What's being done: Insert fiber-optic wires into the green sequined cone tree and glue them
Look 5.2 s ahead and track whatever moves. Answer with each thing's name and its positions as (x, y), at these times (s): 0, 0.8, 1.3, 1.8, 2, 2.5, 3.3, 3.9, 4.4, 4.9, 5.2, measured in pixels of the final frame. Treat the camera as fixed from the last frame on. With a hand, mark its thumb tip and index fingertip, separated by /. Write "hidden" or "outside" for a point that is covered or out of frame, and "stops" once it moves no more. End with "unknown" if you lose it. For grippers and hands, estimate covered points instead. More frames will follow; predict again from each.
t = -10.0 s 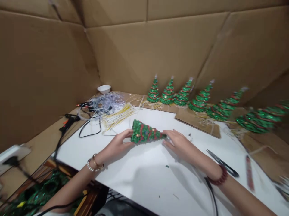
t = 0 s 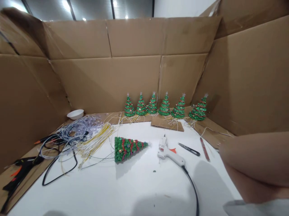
yellow and white wire strand: hidden (104, 134) (104, 135) (91, 128) (87, 124) (102, 129) (107, 132) (103, 130) (100, 132) (107, 116) (133, 106)

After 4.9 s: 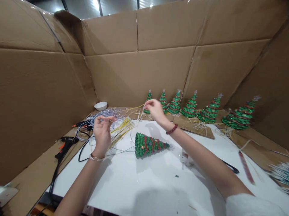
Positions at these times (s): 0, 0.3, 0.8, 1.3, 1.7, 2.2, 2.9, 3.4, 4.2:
yellow and white wire strand: (131, 110) (161, 103) (167, 130) (151, 135) (143, 137) (146, 142) (144, 142) (145, 142) (152, 144)
left hand: (108, 118)/(107, 119) (116, 121)/(114, 117) (165, 135)/(173, 145) (157, 142)/(154, 152) (142, 136)/(138, 143) (143, 141)/(140, 145) (142, 145)/(140, 148) (142, 145)/(143, 148) (146, 148)/(144, 153)
right hand: (147, 105)/(144, 104) (173, 95)/(173, 93) (180, 123)/(170, 124) (164, 147)/(156, 142) (149, 137)/(149, 140) (153, 141)/(152, 145) (148, 141)/(146, 142) (151, 142)/(154, 146) (157, 142)/(159, 145)

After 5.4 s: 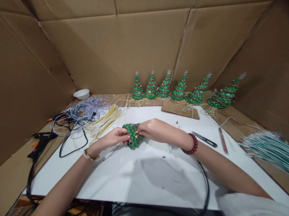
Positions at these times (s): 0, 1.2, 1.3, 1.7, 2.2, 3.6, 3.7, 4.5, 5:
green sequined cone tree: (135, 134) (137, 133) (137, 132) (137, 132) (137, 131) (139, 129) stops
white hot glue gun: (176, 139) (176, 139) (176, 139) (176, 139) (176, 139) (161, 155) (161, 155) (160, 154) (166, 138)
yellow and white wire strand: (136, 133) (139, 130) (140, 129) (139, 130) (140, 131) stops
left hand: (133, 138)/(131, 143) (135, 134)/(131, 139) (136, 134)/(133, 139) (139, 136)/(137, 140) (140, 136)/(137, 140) (138, 136)/(135, 143) stops
right hand: (141, 132)/(141, 137) (141, 126)/(144, 129) (141, 125)/(145, 131) (138, 127)/(142, 132) (138, 127)/(143, 130) (168, 152)/(161, 150) (167, 151)/(162, 150) (167, 150)/(163, 152) (176, 142)/(169, 137)

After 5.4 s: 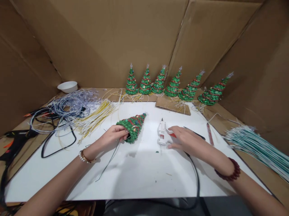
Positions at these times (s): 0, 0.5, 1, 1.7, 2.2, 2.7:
green sequined cone tree: (133, 127) (132, 127) (130, 127) (130, 125) (130, 123) (129, 122)
white hot glue gun: (164, 135) (163, 127) stops
left hand: (132, 132)/(126, 140) (132, 131)/(127, 139) (132, 131)/(129, 135) (132, 128)/(128, 134) (130, 128)/(128, 132) (128, 127)/(128, 128)
right hand: (167, 142)/(169, 135) (136, 126)/(137, 127) (136, 124)/(133, 129) (134, 126)/(131, 131) (135, 122)/(131, 127) (132, 127)/(130, 127)

